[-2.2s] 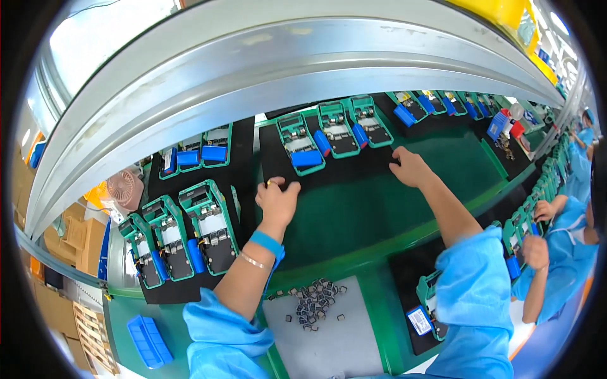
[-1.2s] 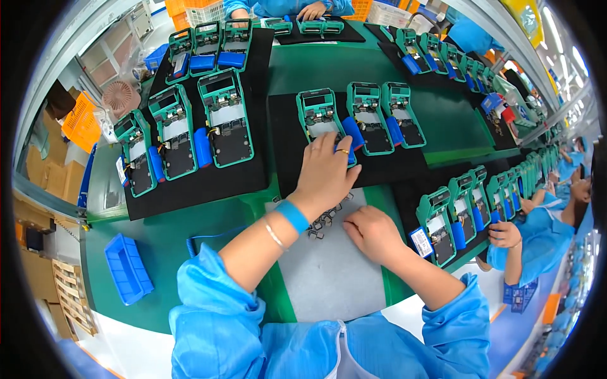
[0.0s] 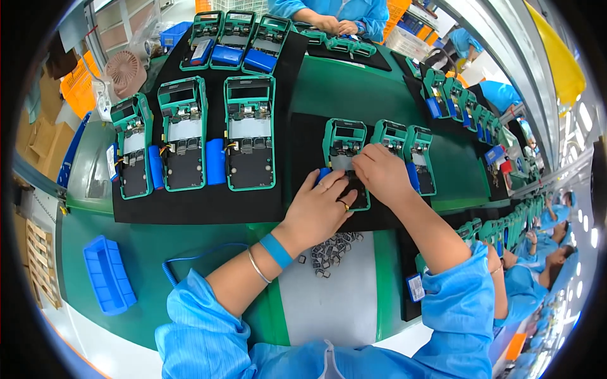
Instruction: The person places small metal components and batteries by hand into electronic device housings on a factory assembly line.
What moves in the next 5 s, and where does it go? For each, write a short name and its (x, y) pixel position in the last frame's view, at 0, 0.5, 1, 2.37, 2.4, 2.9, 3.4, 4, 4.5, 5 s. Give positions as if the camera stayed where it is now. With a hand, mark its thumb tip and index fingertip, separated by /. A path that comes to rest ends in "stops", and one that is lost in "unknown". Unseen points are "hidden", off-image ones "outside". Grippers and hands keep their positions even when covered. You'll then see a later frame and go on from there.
blue battery pack: (324, 176) (328, 177) (327, 177) (314, 187) stops
left hand: (347, 214)/(353, 193) (351, 214)/(355, 195) (349, 214)/(354, 194) (375, 209)/(383, 182) (375, 210)/(383, 183) (378, 215)/(385, 188) (378, 215)/(383, 188) (378, 211)/(384, 185) (375, 208)/(380, 184) (411, 200)/(415, 179)
right hand: (359, 169)/(359, 167) (360, 170)/(360, 167) (361, 158)/(360, 154) (361, 264)/(362, 260) (361, 264)/(362, 259) (391, 175)/(392, 173) (388, 170)/(388, 167) (363, 243)/(366, 237) (362, 259)/(363, 253) (355, 258)/(353, 251)

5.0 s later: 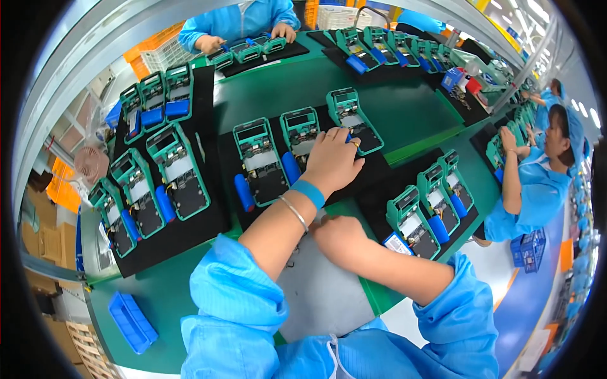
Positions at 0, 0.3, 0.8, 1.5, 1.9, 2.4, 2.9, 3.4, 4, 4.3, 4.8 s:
black foam tray with three green housings: (303, 159) (303, 159) (303, 159) (303, 159) (303, 159) (303, 159) (303, 159) (294, 158) (332, 136) (355, 123) (364, 121)
blue battery pack: (244, 191) (244, 191) (244, 191) (244, 191) (244, 191) (244, 191) (244, 191) (237, 191) (284, 162) (313, 143) (345, 136)
left hand: (362, 162)/(358, 140) (367, 158)/(364, 136) (362, 169)/(361, 146) (362, 173)/(360, 150) (363, 171)/(360, 148) (362, 172)/(360, 150) (316, 166)/(311, 134) (241, 175)/(224, 161) (287, 145)/(284, 140) (320, 130)/(319, 129) (262, 145)/(253, 132)
right hand: (328, 239)/(324, 233) (331, 246)/(326, 240) (335, 244)/(331, 239) (357, 135)/(356, 132) (358, 137)/(357, 134) (356, 128)/(354, 124) (347, 263)/(345, 238) (373, 228)/(382, 206) (357, 217)/(367, 202) (325, 220)/(333, 205) (292, 200)/(294, 184)

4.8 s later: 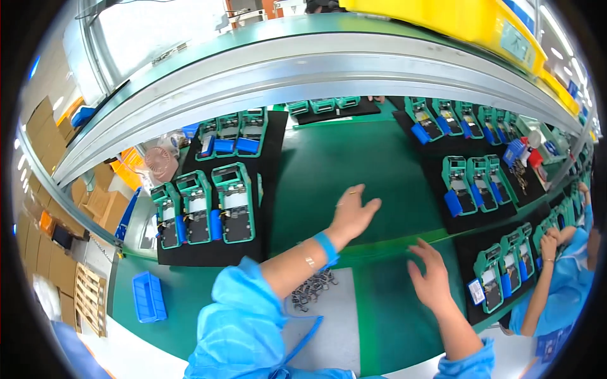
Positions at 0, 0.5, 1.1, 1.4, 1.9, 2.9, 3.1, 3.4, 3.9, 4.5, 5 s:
black foam tray with three green housings: (330, 108) (330, 108) (330, 108) (330, 108) (330, 108) (330, 108) (330, 108) (330, 108) (330, 108) (362, 150) (367, 198)
black foam tray with three green housings and labeled battery: (204, 216) (204, 216) (204, 228) (201, 229) (195, 226) stops
left hand: (375, 202)/(358, 187) (308, 235)/(301, 217) (161, 223)/(166, 234) (152, 225)/(155, 234) (189, 209)/(173, 186) (341, 232)/(328, 212) unknown
right hand: (408, 265)/(411, 247) (302, 191)/(302, 190) (275, 214)/(277, 210) (259, 218)/(260, 213) (368, 189)/(367, 185) (404, 193)/(401, 187) (404, 194)/(401, 187) (403, 194)/(401, 187) (409, 192)/(417, 183) (400, 161)/(409, 158) (414, 210)/(420, 202)

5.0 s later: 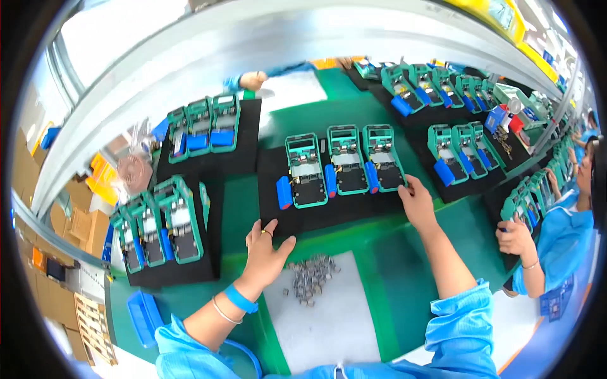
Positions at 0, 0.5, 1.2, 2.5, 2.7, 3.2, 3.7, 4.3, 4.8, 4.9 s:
black foam tray with three green housings: (340, 180) (337, 210) stops
left hand: (294, 241)/(274, 221) (298, 263)/(284, 230) (313, 253)/(302, 223) (320, 255)/(308, 228) (320, 255)/(307, 227) (327, 240)/(320, 209) (362, 231)/(359, 199) (349, 248)/(345, 215) (352, 249)/(343, 219) (352, 250)/(343, 220)
right hand: (401, 187)/(408, 176) (360, 276)/(358, 270) (353, 291)/(353, 287) (321, 202)/(318, 202) (320, 196)/(317, 195) (361, 278)/(351, 269) (360, 278)/(351, 269) (359, 287)/(356, 282) (365, 252)/(361, 251) (363, 221)/(359, 219)

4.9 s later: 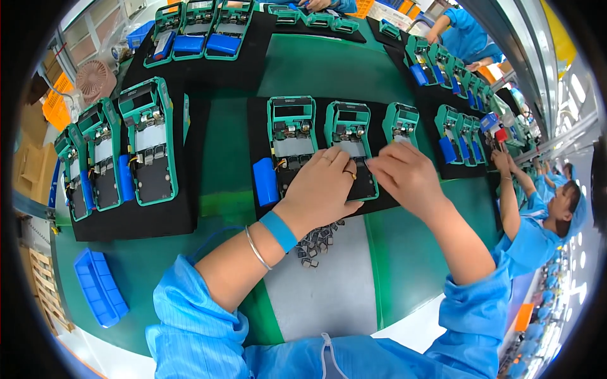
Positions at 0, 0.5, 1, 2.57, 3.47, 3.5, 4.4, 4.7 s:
left hand: (356, 202)/(353, 168) (358, 204)/(355, 169) (358, 204)/(355, 170) (366, 196)/(368, 147) (395, 191)/(401, 163) (395, 191)/(402, 163) (396, 190)/(400, 163) (379, 178)/(382, 132)
right hand: (381, 175)/(380, 172) (370, 155)/(370, 152) (369, 154)/(369, 150) (337, 281)/(334, 273) (411, 152)/(410, 146) (408, 152)/(407, 147) (403, 141)/(402, 137) (414, 157)/(421, 156)

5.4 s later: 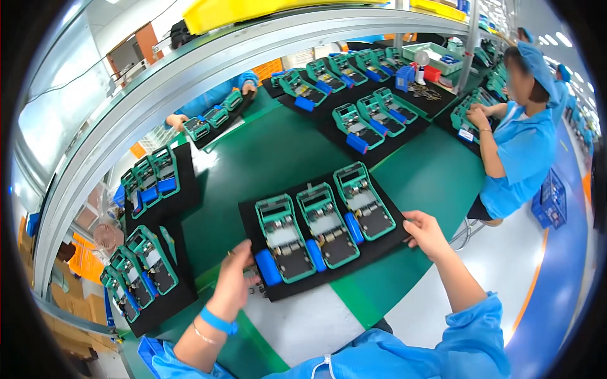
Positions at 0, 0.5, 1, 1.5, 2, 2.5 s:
black foam tray with three green housings: (327, 232) (363, 250) (419, 191) (426, 172) stops
black foam tray with three green housings: (217, 117) (217, 117) (217, 117) (217, 117) (251, 154) (266, 174)
left hand: (246, 246)/(250, 244) (296, 286)/(293, 273) (396, 224)/(385, 217) (347, 256)/(346, 241) (221, 201)/(211, 194) (231, 234)/(222, 223)
right hand: (403, 223)/(399, 215) (441, 240)/(436, 234) (421, 249)/(430, 218) (424, 226)/(425, 197) (308, 166)/(311, 150) (325, 171)/(329, 167)

